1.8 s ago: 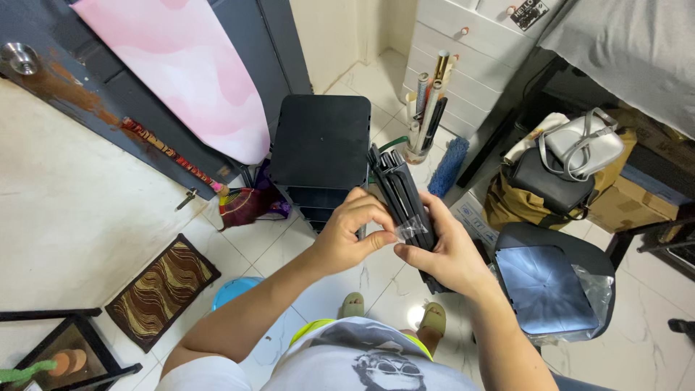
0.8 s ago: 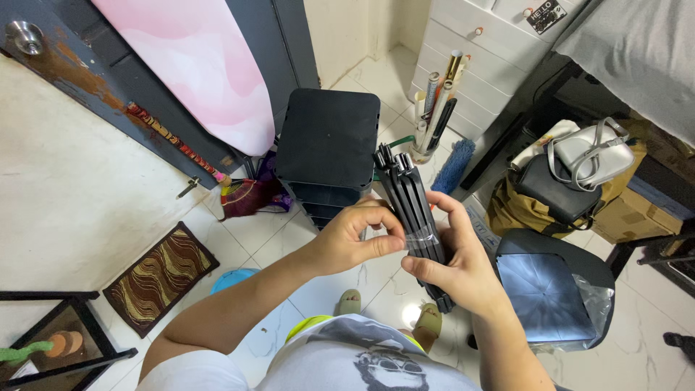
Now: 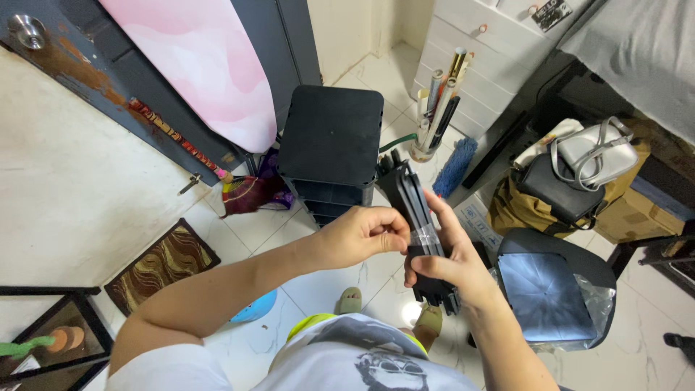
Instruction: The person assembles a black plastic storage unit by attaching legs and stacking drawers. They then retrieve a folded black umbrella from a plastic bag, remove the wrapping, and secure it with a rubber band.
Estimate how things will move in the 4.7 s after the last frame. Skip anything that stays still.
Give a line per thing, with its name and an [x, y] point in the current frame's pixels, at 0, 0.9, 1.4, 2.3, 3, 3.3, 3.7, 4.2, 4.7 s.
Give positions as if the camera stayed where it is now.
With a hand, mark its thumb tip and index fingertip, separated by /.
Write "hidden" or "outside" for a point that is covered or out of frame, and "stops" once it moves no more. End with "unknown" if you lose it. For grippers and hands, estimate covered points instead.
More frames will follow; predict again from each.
bundle of black plastic legs: [418, 229] [417, 234] [414, 232] [407, 219] [405, 209] [405, 212] [405, 208] [397, 215] [400, 223]
left hand: [404, 243]/[404, 243] [408, 263]/[401, 249] [403, 241]/[397, 252] [393, 235]/[384, 225] [391, 243]/[391, 197] [394, 246]/[386, 198] [394, 246]/[387, 195] [400, 246]/[380, 211] [396, 243]/[378, 210]
right hand: [417, 268]/[420, 192] [411, 264]/[410, 208] [411, 269]/[399, 234] [397, 255]/[420, 193] [398, 266]/[421, 197] [402, 268]/[419, 200] [394, 266]/[419, 201] [405, 259]/[410, 208] [422, 256]/[406, 217]

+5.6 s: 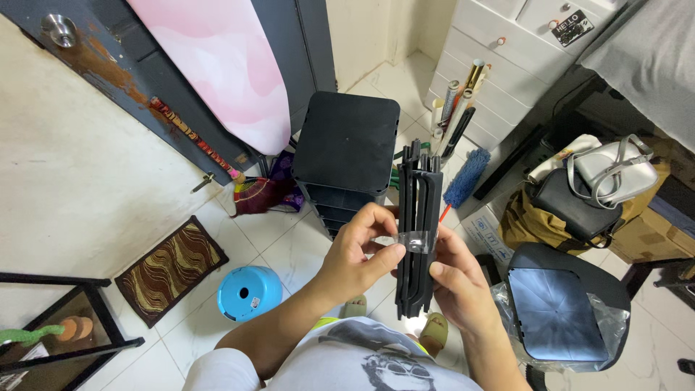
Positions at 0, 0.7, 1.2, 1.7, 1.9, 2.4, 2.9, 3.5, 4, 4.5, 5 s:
bundle of black plastic legs: [417, 230] [402, 215] [405, 218] [405, 214] [403, 211] [417, 228] [416, 223] [418, 242] [424, 257] [416, 217] [418, 223]
left hand: [401, 249]/[392, 234] [412, 250]/[395, 234] [410, 252]/[395, 244] [410, 252]/[395, 244] [410, 250]/[396, 243] [408, 249]/[396, 238] [411, 240]/[413, 225] [411, 244]/[407, 236] [408, 245]/[407, 243] [406, 222]/[403, 217] [413, 227]/[412, 222]
right hand: [436, 267]/[423, 225] [423, 248]/[426, 235] [421, 249]/[423, 238] [418, 247]/[425, 238] [420, 244]/[427, 236] [425, 247]/[425, 231] [424, 237]/[424, 230] [425, 247]/[425, 234] [433, 253]/[432, 245] [415, 245]/[430, 222] [425, 233]/[428, 222]

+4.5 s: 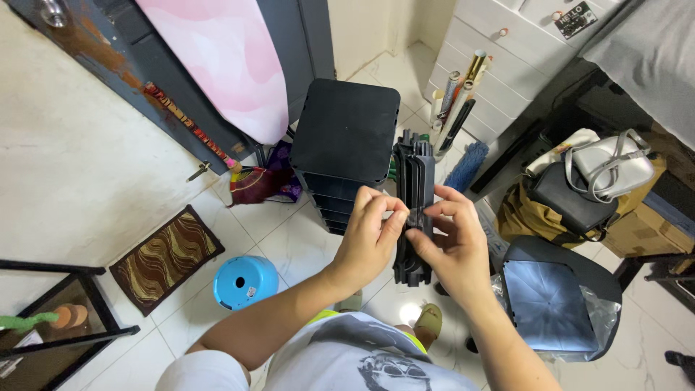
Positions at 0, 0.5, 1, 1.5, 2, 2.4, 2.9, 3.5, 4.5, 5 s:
left hand: [405, 215]/[402, 209] [411, 219]/[410, 215] [415, 230]/[413, 220] [415, 230]/[413, 220] [414, 229]/[411, 221] [411, 226]/[407, 218] [415, 231]/[411, 222] [412, 222]/[410, 220] [405, 219]/[411, 198] [408, 238]/[408, 215]
right hand: [413, 238]/[429, 215] [423, 226]/[427, 215] [424, 228]/[429, 221] [426, 228]/[425, 223] [425, 225]/[424, 220] [424, 226]/[423, 222] [425, 227]/[424, 225] [428, 231]/[429, 224] [428, 234]/[431, 200] [427, 234]/[440, 209]

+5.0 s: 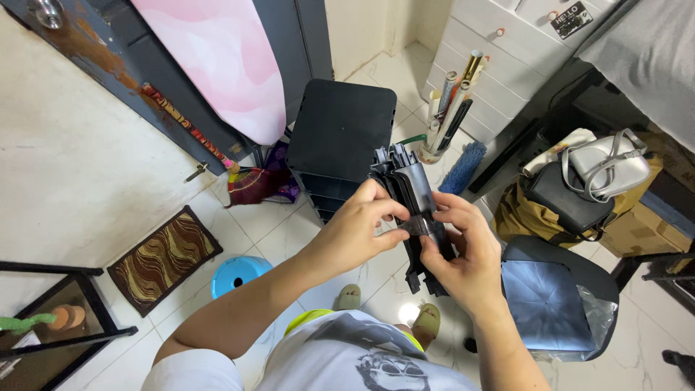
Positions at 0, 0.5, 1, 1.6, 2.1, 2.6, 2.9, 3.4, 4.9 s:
bundle of black plastic legs: [414, 219] [408, 218] [385, 215] [399, 202] [495, 125] [492, 49] [479, 36] [495, 3] outside
left hand: [406, 241]/[406, 219] [403, 241]/[402, 231] [388, 217]/[387, 212] [403, 216]/[402, 209] [488, 145]/[487, 141] [497, 67]/[492, 64] [476, 36]/[471, 37] [491, 1]/[487, 3] outside
right hand: [425, 238]/[438, 213] [416, 238]/[423, 220] [391, 225]/[397, 214] [410, 213]/[414, 208] [497, 153]/[507, 120] [504, 73]/[506, 38] [520, 18]/[517, 12] outside outside

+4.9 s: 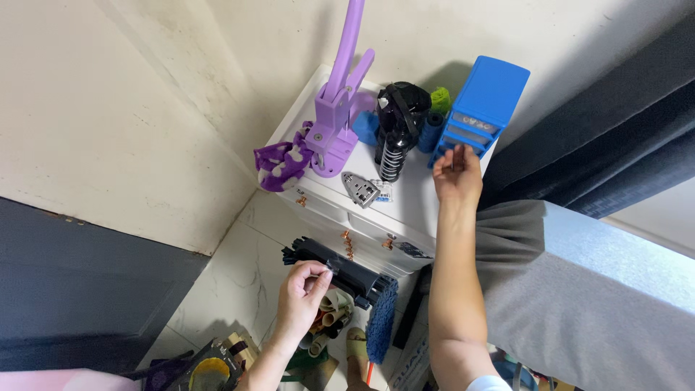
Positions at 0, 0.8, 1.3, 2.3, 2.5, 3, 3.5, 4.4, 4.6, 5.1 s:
bundle of black plastic legs: [338, 272] [335, 272] [334, 268] [345, 270] [341, 271] [342, 271] [340, 273] [418, 202] [423, 200] [401, 207]
blue mini drawer organizer: [478, 114] [478, 114] [478, 114] [459, 138] [450, 139] [447, 148] [446, 151] [451, 130] [452, 132] [449, 135]
left hand: [329, 273]/[326, 273] [328, 274]/[325, 275] [327, 271]/[324, 271] [345, 282]/[335, 276] [342, 283]/[332, 277] [342, 283]/[332, 276] [340, 285]/[332, 277] [431, 194]/[413, 185] [431, 193]/[415, 186] [426, 192]/[417, 191]
right hand: [469, 149]/[463, 149] [462, 167]/[481, 163] [483, 149]/[495, 145] [457, 149]/[507, 94] [444, 150]/[506, 114] [431, 174]/[489, 134] [436, 180]/[438, 174] [431, 170]/[432, 160] [430, 174]/[433, 161] [412, 204]/[412, 191]

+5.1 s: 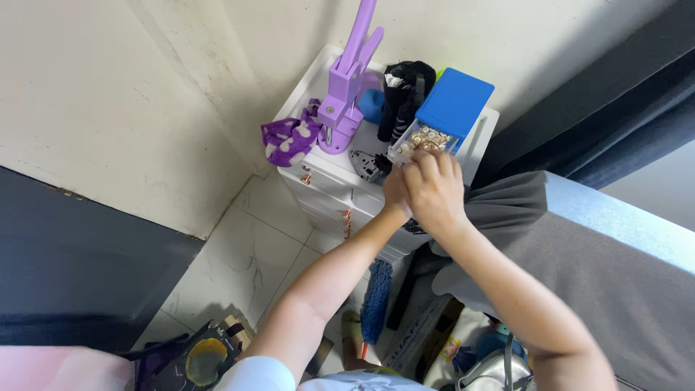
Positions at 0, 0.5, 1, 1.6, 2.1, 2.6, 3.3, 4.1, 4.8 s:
bundle of black plastic legs: [400, 190] [404, 198] [383, 192] [357, 229] [323, 298] [321, 347] outside outside outside
small black cutter: hidden [430, 172] [412, 168] hidden hidden hidden outside outside outside
left hand: [424, 175]/[415, 175] [409, 196]/[396, 192] [396, 204]/[379, 193] [371, 248]/[349, 239] [347, 316]/[325, 316] [343, 368]/[322, 368] outside outside outside
right hand: [411, 177]/[411, 165] [439, 158]/[433, 151] [420, 176]/[422, 159] [416, 185]/[411, 183] [343, 321]/[339, 317] [344, 368]/[344, 366] outside outside outside

